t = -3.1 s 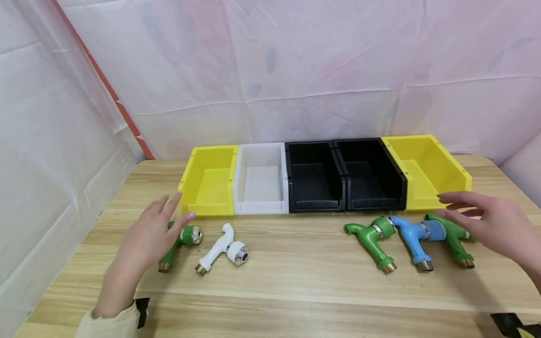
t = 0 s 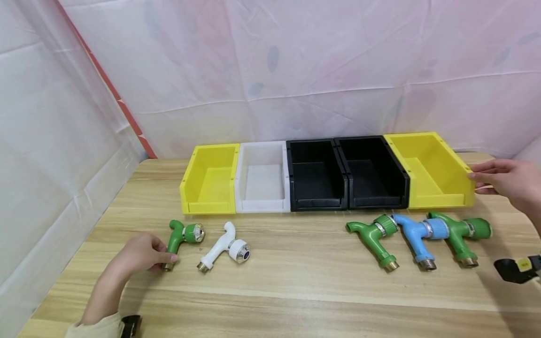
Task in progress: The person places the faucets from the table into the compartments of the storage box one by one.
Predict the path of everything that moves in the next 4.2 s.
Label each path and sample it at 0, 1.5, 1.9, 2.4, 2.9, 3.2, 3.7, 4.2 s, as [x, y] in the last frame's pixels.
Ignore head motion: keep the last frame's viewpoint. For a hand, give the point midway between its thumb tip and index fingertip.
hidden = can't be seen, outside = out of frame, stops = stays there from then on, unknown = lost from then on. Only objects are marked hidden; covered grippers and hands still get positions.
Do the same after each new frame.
green faucet: [178, 238] [185, 209] [195, 197] [204, 187] [205, 179] [207, 176] [212, 174] [216, 178]
left hand: [175, 263] [188, 238] [198, 226] [208, 210] [210, 201] [212, 197] [217, 194] [218, 194]

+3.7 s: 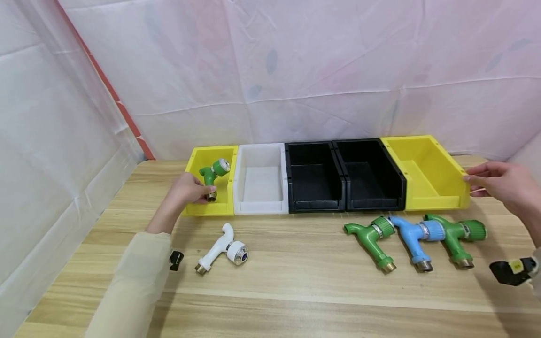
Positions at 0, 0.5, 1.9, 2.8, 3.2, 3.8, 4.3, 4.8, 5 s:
left hand: [216, 195] [216, 195] [216, 196] [218, 212] [219, 222] [217, 235] [216, 245] [216, 254] [216, 257]

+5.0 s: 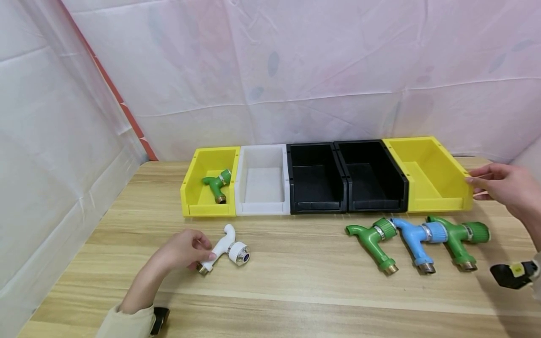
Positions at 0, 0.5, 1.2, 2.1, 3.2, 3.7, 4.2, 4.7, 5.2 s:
white faucet: [225, 246] [225, 246] [224, 246] [224, 241] [234, 220] [241, 212] [245, 205] [250, 199] [254, 191]
left hand: [218, 258] [217, 264] [214, 271] [214, 267] [227, 248] [236, 238] [242, 230] [246, 223] [252, 215]

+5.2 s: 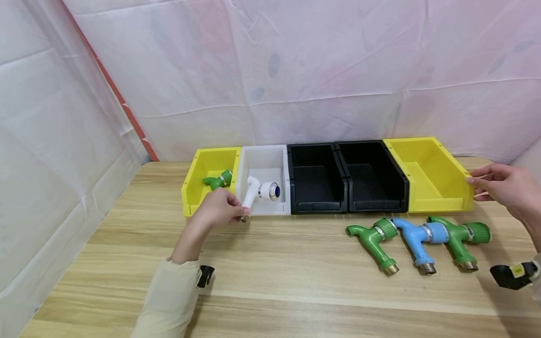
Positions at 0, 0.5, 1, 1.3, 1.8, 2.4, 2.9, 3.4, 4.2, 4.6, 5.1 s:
white faucet: [254, 192] [256, 183] [259, 174] [261, 171] [262, 170] [265, 173] [266, 175] [266, 175] [264, 185] stops
left hand: [253, 215] [257, 206] [263, 196] [266, 191] [268, 189] [270, 189] [271, 190] stops

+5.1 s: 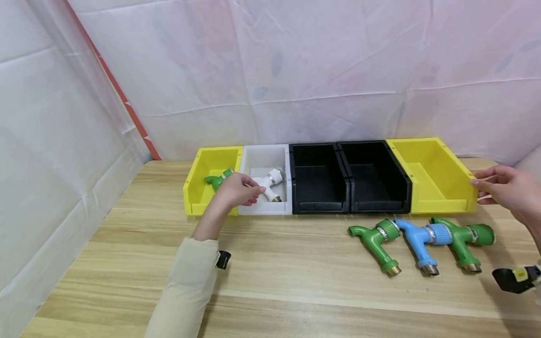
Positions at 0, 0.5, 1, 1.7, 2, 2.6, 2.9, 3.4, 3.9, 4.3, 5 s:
left hand: [269, 193] [259, 197] [250, 195] [235, 193] [226, 192] [202, 193] [195, 193] [188, 198] stops

